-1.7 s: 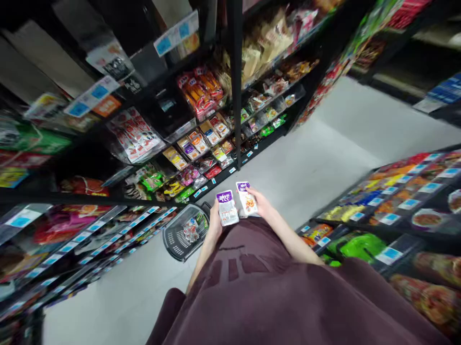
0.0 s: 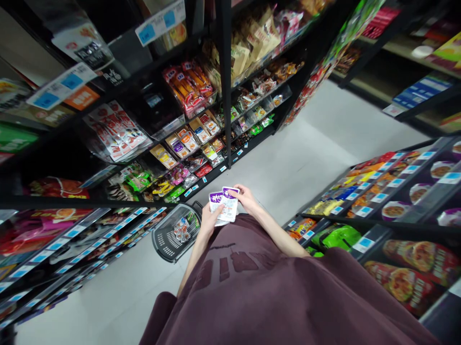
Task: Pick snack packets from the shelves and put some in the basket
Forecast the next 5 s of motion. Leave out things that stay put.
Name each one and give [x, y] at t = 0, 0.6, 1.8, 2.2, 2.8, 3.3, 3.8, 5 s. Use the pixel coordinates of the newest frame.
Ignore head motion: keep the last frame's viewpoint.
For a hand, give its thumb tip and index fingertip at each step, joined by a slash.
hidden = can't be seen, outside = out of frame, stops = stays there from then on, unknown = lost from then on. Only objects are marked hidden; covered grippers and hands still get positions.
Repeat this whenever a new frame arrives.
purple and white snack packet: [229, 204] [232, 207] [230, 212] [230, 210] [229, 209] [228, 208] [228, 208] [228, 195]
right hand: [229, 192]/[233, 192] [229, 196]/[229, 192] [230, 205]/[227, 200] [229, 203]/[225, 199] [229, 199]/[225, 198] [228, 198]/[224, 196] [228, 199]/[224, 198] [231, 187]/[230, 184]

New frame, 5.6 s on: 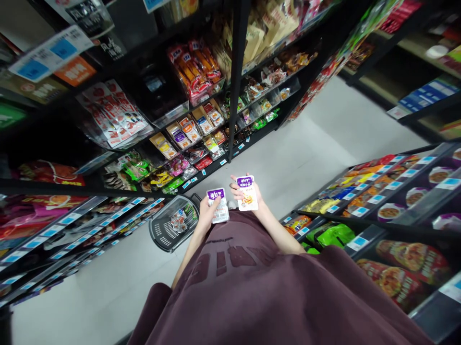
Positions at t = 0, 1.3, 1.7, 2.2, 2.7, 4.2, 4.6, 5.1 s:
purple and white snack packet: [218, 205] hidden [215, 214] [218, 212] [221, 210] [218, 211] [220, 211] [223, 210]
purple and white snack packet: [246, 194] [238, 200] [232, 197] [234, 195] [237, 195] [232, 195] [233, 194] [235, 193]
right hand: [245, 174]/[231, 177] [230, 195]/[227, 186] [222, 201]/[220, 192] [223, 199]/[223, 189] [229, 196]/[228, 187] [224, 196]/[222, 188] [226, 196]/[224, 188] [228, 195]/[226, 188]

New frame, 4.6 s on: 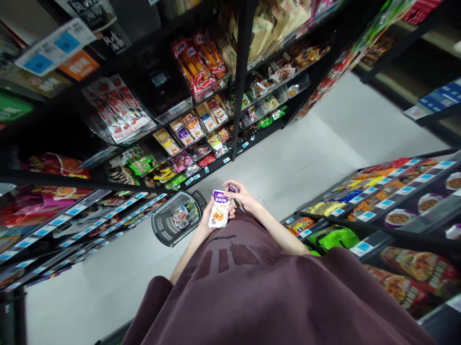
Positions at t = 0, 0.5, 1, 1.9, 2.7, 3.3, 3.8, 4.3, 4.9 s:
purple and white snack packet: [219, 209] [223, 208] [230, 201] [223, 197] [186, 146] hidden hidden hidden [181, 124]
purple and white snack packet: [233, 193] [235, 192] [244, 191] [233, 189] [231, 164] [239, 167] [250, 160] [235, 157] [235, 141]
left hand: [215, 196]/[229, 201] [218, 195]/[231, 200] [225, 194]/[233, 198] [223, 189]/[225, 189] [194, 151]/[195, 148] [186, 125]/[184, 126] [187, 126]/[185, 130] [184, 127]/[180, 125] [229, 147]/[229, 154]
right hand: [225, 194]/[224, 186] [227, 193]/[226, 186] [234, 187]/[235, 181] [229, 188]/[232, 183] [224, 164]/[227, 161] [232, 166]/[236, 164] [243, 157]/[248, 156] [236, 142]/[234, 144] [236, 129]/[232, 130]

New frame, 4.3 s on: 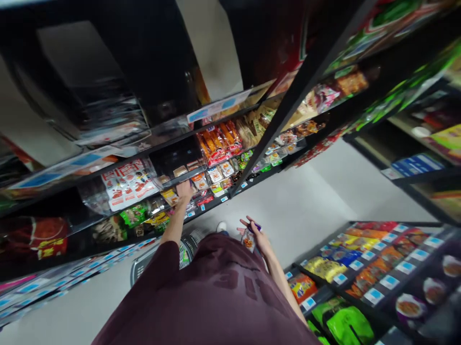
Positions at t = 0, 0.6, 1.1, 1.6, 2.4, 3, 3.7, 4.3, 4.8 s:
purple and white snack packet: [250, 236] [250, 220] [253, 223] [248, 217] [237, 221] [187, 188] [189, 187] stops
left hand: [194, 184]/[189, 180] [245, 227]/[243, 230] [250, 226]/[248, 225] [247, 221]/[243, 218] [239, 223]/[242, 213] [193, 192]/[192, 189] [192, 190]/[191, 188] [191, 185]/[190, 178] [193, 186]/[190, 178]
right hand: [252, 220]/[248, 216] [254, 208]/[248, 204] [262, 214]/[260, 212] [260, 214]/[257, 214] [243, 219]/[239, 220] [247, 226]/[243, 224] [246, 231]/[243, 230] stops

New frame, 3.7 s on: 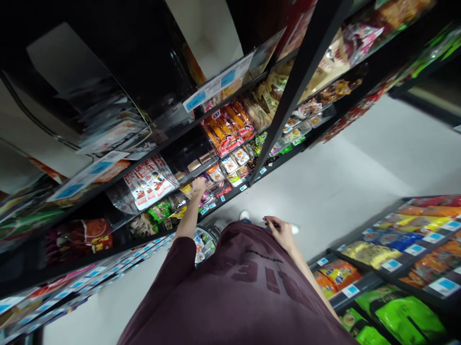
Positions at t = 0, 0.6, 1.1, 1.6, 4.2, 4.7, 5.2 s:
purple and white snack packet: [204, 181] [204, 179] [206, 179] [205, 177] [214, 183] stops
left hand: [207, 184]/[205, 182] [205, 179]/[204, 173] stops

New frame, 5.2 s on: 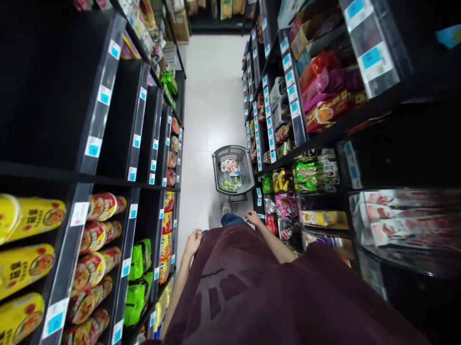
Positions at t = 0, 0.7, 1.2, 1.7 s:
left hand: [201, 234]/[204, 232] [200, 189]/[203, 190] [203, 180]/[197, 182] unknown
right hand: [242, 209]/[243, 210] [240, 192]/[238, 192] [225, 172]/[229, 172] [237, 174]/[242, 171]

